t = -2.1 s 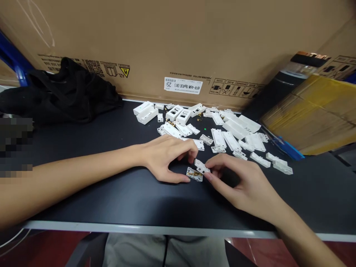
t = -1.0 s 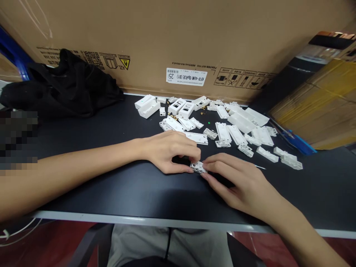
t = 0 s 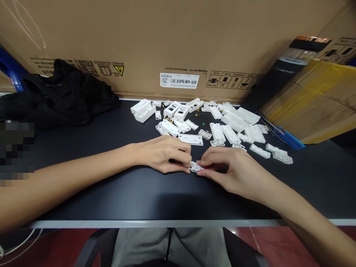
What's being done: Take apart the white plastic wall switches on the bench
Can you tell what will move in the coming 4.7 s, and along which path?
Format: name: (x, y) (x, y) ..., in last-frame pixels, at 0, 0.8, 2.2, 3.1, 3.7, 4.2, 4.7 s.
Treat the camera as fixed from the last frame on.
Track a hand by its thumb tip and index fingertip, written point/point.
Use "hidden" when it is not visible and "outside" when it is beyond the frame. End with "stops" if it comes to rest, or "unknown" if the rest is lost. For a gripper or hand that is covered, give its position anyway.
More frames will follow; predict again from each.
small switch module with brass contacts: (195, 168) (196, 170) (196, 169) (212, 230) (212, 187) (200, 157) (199, 148)
small white module cover with holes: (196, 166) (197, 167) (196, 166) (212, 226) hidden hidden hidden
left hand: (188, 170)/(184, 170) (188, 172)/(188, 171) (188, 171)/(185, 173) (201, 228)/(192, 224) (206, 189)/(211, 178) (194, 156)/(190, 157) (193, 149)/(190, 146)
right hand: (198, 169)/(198, 171) (199, 171)/(197, 170) (198, 174)/(205, 173) (234, 252)/(215, 221) (218, 195)/(214, 183) (204, 163)/(201, 157) (205, 152)/(203, 152)

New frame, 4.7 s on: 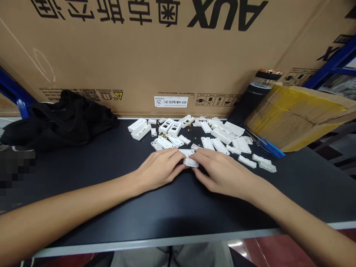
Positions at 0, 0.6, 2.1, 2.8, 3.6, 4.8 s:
small switch module with brass contacts: (191, 162) (196, 145) (188, 168) (188, 169) (188, 171) (181, 171)
small white module cover with holes: hidden (196, 140) (189, 164) (188, 166) (188, 168) (181, 169)
white rectangular switch plate: (185, 153) (189, 163) (189, 173) (190, 173) (190, 174) (180, 172)
left hand: (185, 164)/(183, 160) (181, 168)/(179, 168) (182, 177)/(178, 176) (181, 177)/(178, 176) (182, 177)/(183, 173) (183, 177)/(184, 169)
right hand: (196, 166)/(195, 166) (197, 146)/(198, 151) (192, 169)/(192, 167) (191, 173)/(185, 169) (193, 172)/(189, 171) (211, 173)/(208, 164)

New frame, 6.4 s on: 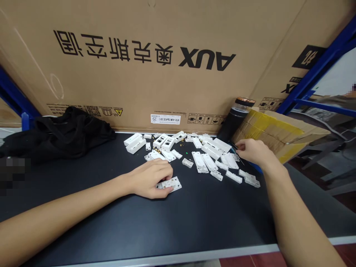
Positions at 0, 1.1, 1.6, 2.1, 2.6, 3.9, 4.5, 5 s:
small switch module with brass contacts: (170, 185) (171, 188) (171, 187) (171, 187) (171, 186) (172, 192) (172, 193) (165, 195)
small white module cover with holes: (170, 182) (171, 185) (170, 184) (171, 184) (171, 183) (172, 190) (172, 191) (165, 193)
white rectangular switch plate: (169, 186) (170, 188) (170, 188) (170, 187) (170, 187) (172, 192) (170, 195) (165, 197)
small white module cover with holes: (236, 157) (236, 157) (236, 157) (236, 157) (239, 161) (193, 175) stops
left hand: (171, 188)/(166, 182) (171, 188)/(170, 184) (171, 188)/(170, 183) (171, 188)/(170, 183) (171, 188)/(170, 183) (151, 196)/(167, 185) (160, 198)/(170, 190) (156, 201)/(167, 189)
right hand: (239, 153)/(234, 147) (241, 160)/(234, 156) (244, 159)/(237, 156) (242, 160)/(240, 157) (243, 165)/(242, 163) (190, 182)/(191, 174) (190, 175)/(193, 174) (187, 163)/(192, 160)

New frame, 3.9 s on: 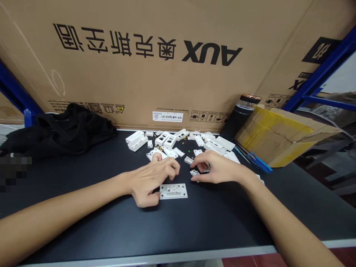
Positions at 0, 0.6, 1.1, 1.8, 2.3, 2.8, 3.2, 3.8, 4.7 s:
small switch module with brass contacts: (174, 191) (174, 192) (167, 194) (166, 187) (166, 187) (175, 183) (175, 182) (165, 189) (168, 191)
small white module cover with holes: (174, 188) (174, 190) (167, 192) (166, 185) (166, 185) (174, 181) (175, 181) (165, 187) (168, 190)
white rectangular switch plate: (174, 191) (172, 193) (167, 195) (167, 188) (166, 188) (175, 184) (176, 184) (166, 190) (167, 193)
small translucent white switch module: (189, 160) (189, 160) (189, 161) (194, 151) (189, 159) (189, 165) stops
left hand: (153, 195)/(170, 184) (162, 197)/(172, 189) (157, 199)/(169, 188) (160, 193)/(175, 181) (160, 193)/(187, 162) (169, 188)/(184, 158) (170, 186)/(187, 171) (162, 191)/(167, 187) (173, 196)/(170, 189)
right hand: (192, 181)/(193, 173) (192, 174)/(195, 173) (189, 162)/(194, 159) (194, 153)/(200, 155) (190, 162)/(195, 162) (190, 165)/(195, 166) stops

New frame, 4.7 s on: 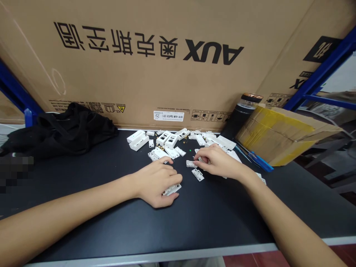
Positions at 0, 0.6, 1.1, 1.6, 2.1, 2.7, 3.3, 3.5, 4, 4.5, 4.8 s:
small switch module with brass contacts: (171, 190) (171, 189) (175, 184) (175, 184) (178, 187) (173, 194) (173, 192) (176, 193) (178, 193) (181, 192) (182, 190)
small white module cover with holes: (170, 188) (171, 188) (174, 183) hidden hidden (173, 191) (174, 190) (176, 191) (179, 192) (181, 190) (182, 187)
white rectangular switch plate: (170, 191) (171, 190) (175, 185) (175, 185) (177, 188) (173, 195) (174, 194) (176, 195) (177, 194) (181, 194) (181, 191)
left hand: (175, 194)/(172, 188) (174, 192)/(171, 187) (179, 191)/(176, 182) (181, 192)/(181, 186) (172, 188)/(186, 187) (177, 207)/(178, 186) (179, 205)/(174, 186) (178, 203)/(176, 185) (163, 189)/(156, 180) (172, 200)/(157, 191) (175, 206)/(157, 188)
right hand: (195, 163)/(198, 165) (195, 161)/(199, 165) (195, 160)/(202, 166) (195, 161)/(200, 165) (193, 166)/(195, 165) (195, 178)/(195, 165) (197, 176)/(196, 170) stops

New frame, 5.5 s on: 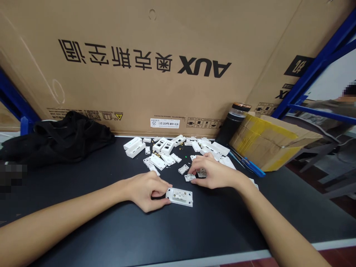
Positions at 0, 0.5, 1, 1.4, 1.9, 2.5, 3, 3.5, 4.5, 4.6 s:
small switch module with brass contacts: (180, 197) (181, 190) (179, 194) (178, 196) (174, 190) stops
small white module cover with holes: (180, 195) (181, 191) (179, 195) (177, 199) (174, 188) stops
white rectangular switch plate: (180, 197) (181, 189) (180, 191) (180, 192) (173, 190) stops
left hand: (167, 201)/(151, 197) (168, 193)/(151, 193) unknown
right hand: (192, 183)/(192, 179) (192, 184)/(191, 179) (191, 184)/(191, 179) (192, 183)/(191, 179) (192, 182)/(191, 179) (188, 185)/(187, 178) (187, 174)/(189, 173) (188, 172)/(190, 172) (188, 174)/(188, 170) (187, 173)/(186, 168)

